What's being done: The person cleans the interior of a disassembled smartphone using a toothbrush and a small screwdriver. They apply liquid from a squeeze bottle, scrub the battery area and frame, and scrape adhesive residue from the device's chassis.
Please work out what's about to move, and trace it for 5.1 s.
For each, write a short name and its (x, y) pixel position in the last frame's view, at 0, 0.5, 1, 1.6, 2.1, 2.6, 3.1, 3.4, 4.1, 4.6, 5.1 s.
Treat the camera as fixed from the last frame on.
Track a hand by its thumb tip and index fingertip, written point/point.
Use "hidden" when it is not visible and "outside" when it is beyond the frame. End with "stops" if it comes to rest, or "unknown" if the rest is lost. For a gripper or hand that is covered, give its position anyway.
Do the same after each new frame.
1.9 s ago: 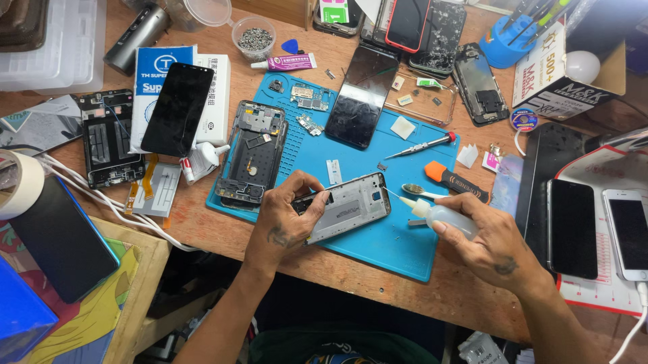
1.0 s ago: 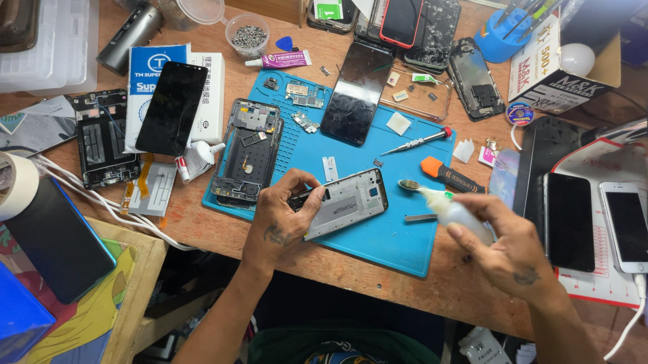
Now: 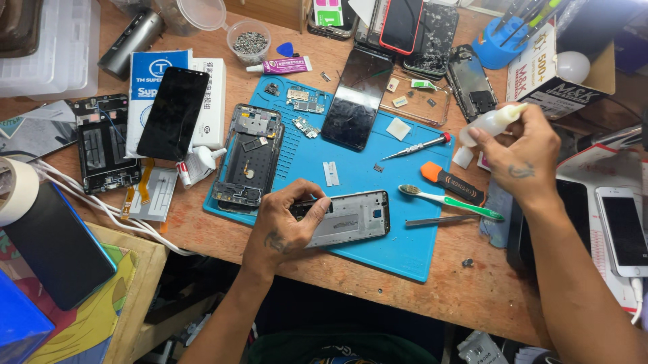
thin metal scraping tool: (441, 220) (441, 220) (469, 208) (429, 258) (415, 254) (389, 243) (311, 259) (302, 261) (303, 262) stops
left hand: (328, 200)/(324, 200) (344, 218)/(325, 202) (353, 251)/(328, 197) (355, 247)/(316, 200) (337, 250)/(313, 202) (344, 272)/(299, 205) (333, 272)/(288, 209) stops
right hand: (474, 131)/(500, 110) (473, 199)/(480, 189) (444, 217)/(457, 201) (404, 255)/(415, 254) (394, 254)/(403, 248) (377, 236)/(379, 228) (321, 281)/(331, 258) (314, 273)/(319, 255) (313, 275)/(320, 260) stops

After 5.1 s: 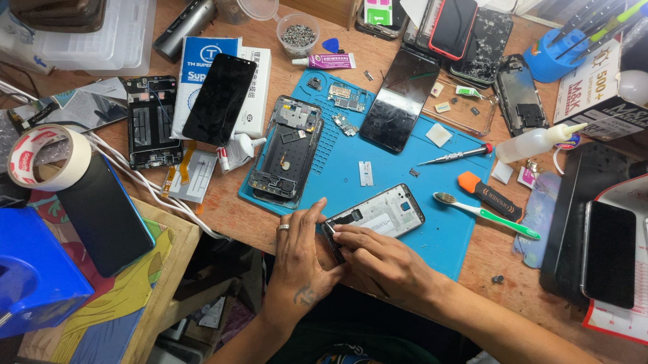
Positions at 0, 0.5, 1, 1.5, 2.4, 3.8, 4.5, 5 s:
thin metal scraping tool: (360, 261) (373, 256) (396, 251) (361, 259) (420, 241) (440, 260) (452, 257) (432, 232)
left hand: (361, 270)/(323, 202) (357, 268)/(321, 200) (361, 271)/(319, 202) (352, 270)/(323, 201) (360, 270)/(322, 204) (364, 265)/(336, 216) (385, 260)/(360, 201) (384, 259)/(359, 202)
right hand: (340, 270)/(349, 254) (347, 277)/(367, 254) (379, 239)/(384, 234) (341, 272)/(351, 253) (403, 224)/(407, 220) (423, 239)/(433, 238) (435, 239)/(448, 242) (412, 215)/(424, 216)

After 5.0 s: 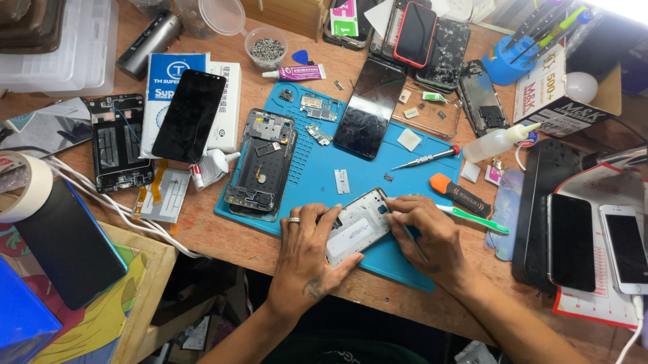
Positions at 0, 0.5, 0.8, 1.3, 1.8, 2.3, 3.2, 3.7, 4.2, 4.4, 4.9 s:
thin metal scraping tool: (408, 234) (403, 244) (419, 265) (420, 251) (411, 244) (413, 240) (413, 249) (408, 247) (403, 244) (403, 244) (409, 245)
left hand: (364, 263)/(335, 209) (362, 260)/(336, 209) (363, 260)/(337, 208) (364, 263)/(336, 208) (336, 255)/(289, 198) (157, 261)/(116, 238) (217, 277)/(146, 255) (368, 263)/(348, 210) (364, 255)/(346, 211) stops
right hand: (388, 218)/(399, 218) (387, 229)/(395, 227) (402, 244)/(412, 244) (401, 230)/(409, 228) (390, 225)/(400, 223) (392, 226)/(402, 221) (396, 227)/(397, 224) (392, 228)/(397, 222) (388, 229)/(393, 220) (391, 229)/(393, 219) (393, 228)/(398, 223)

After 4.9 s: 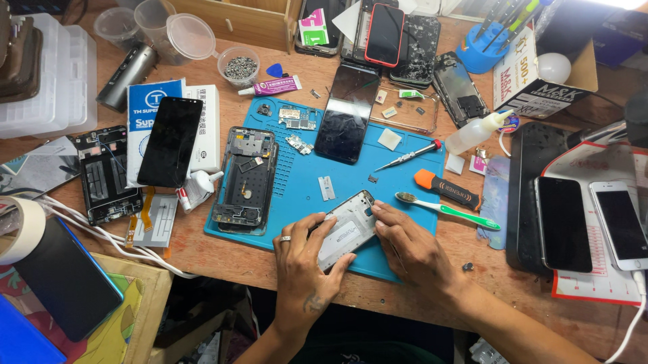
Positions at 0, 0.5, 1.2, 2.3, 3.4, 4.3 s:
thin metal scraping tool: (395, 248) (401, 249) (398, 250) (401, 249) (346, 273) (350, 267)
right hand: (378, 231)/(381, 227) (384, 232)/(387, 227) (385, 237)/(385, 230) (384, 231)/(387, 226) (327, 290)/(336, 263) (335, 268)/(338, 255)

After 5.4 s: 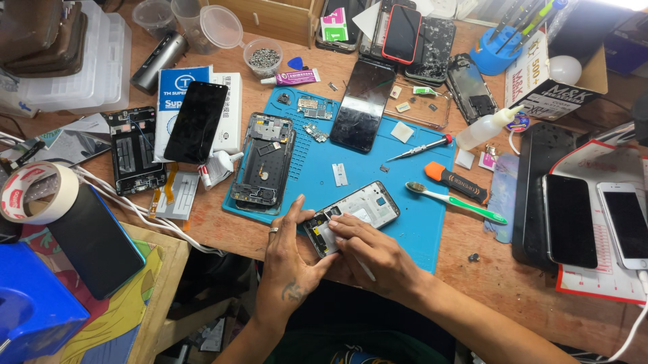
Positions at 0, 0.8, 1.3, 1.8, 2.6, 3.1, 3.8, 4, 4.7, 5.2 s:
silver phone chassis: (350, 219) (351, 219) (350, 218) (350, 217) (350, 220) (357, 214) (341, 200) (335, 199) stops
thin metal scraping tool: (354, 253) (353, 247) (345, 249) (348, 249) (484, 245) (488, 244) (495, 243) stops
green and white toothbrush: (456, 202) (456, 202) (456, 202) (456, 202) (456, 202) (456, 203) (378, 195) (399, 211) (406, 212) (409, 217)
left hand: (340, 260)/(300, 197) (341, 259)/(300, 198) (342, 257)/(301, 198) (339, 258)/(301, 196) (343, 258)/(308, 202) (365, 250)/(347, 177) (323, 209)/(316, 180) (315, 205)/(311, 180) stops
right hand: (336, 255)/(342, 241) (341, 251)/(347, 238) (339, 251)/(334, 239) (337, 253)/(336, 240) (469, 265)/(475, 236) (456, 212)/(459, 199) (381, 197)/(383, 199) (406, 216)/(411, 221) (413, 220)/(419, 225) (421, 224)/(417, 221)

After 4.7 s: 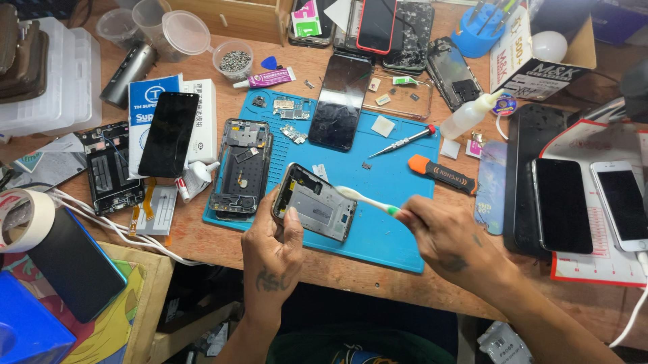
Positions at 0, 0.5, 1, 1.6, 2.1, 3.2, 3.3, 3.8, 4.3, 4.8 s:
silver phone chassis: (315, 203) (315, 203) (308, 228) (307, 233) (305, 235) (335, 231) stops
green and white toothbrush: (391, 210) (397, 214) (396, 212) (385, 213) (391, 228) (409, 229) (402, 238) (382, 213) (383, 212) (388, 200)
left hand: (294, 211)/(289, 186) (293, 215)/(286, 189) (297, 226)/(273, 194) (301, 229)/(278, 214) (299, 229)/(277, 215) (345, 266)/(313, 222) (348, 266)/(315, 220) stops
right hand: (399, 218)/(406, 223) (409, 221)/(405, 218) (401, 216)/(408, 215) (398, 218)/(404, 219) (398, 234)/(414, 236) (422, 253)/(409, 219) (422, 265)/(399, 230) (400, 238)/(378, 207) (399, 237)/(382, 206) (400, 224)/(383, 193)

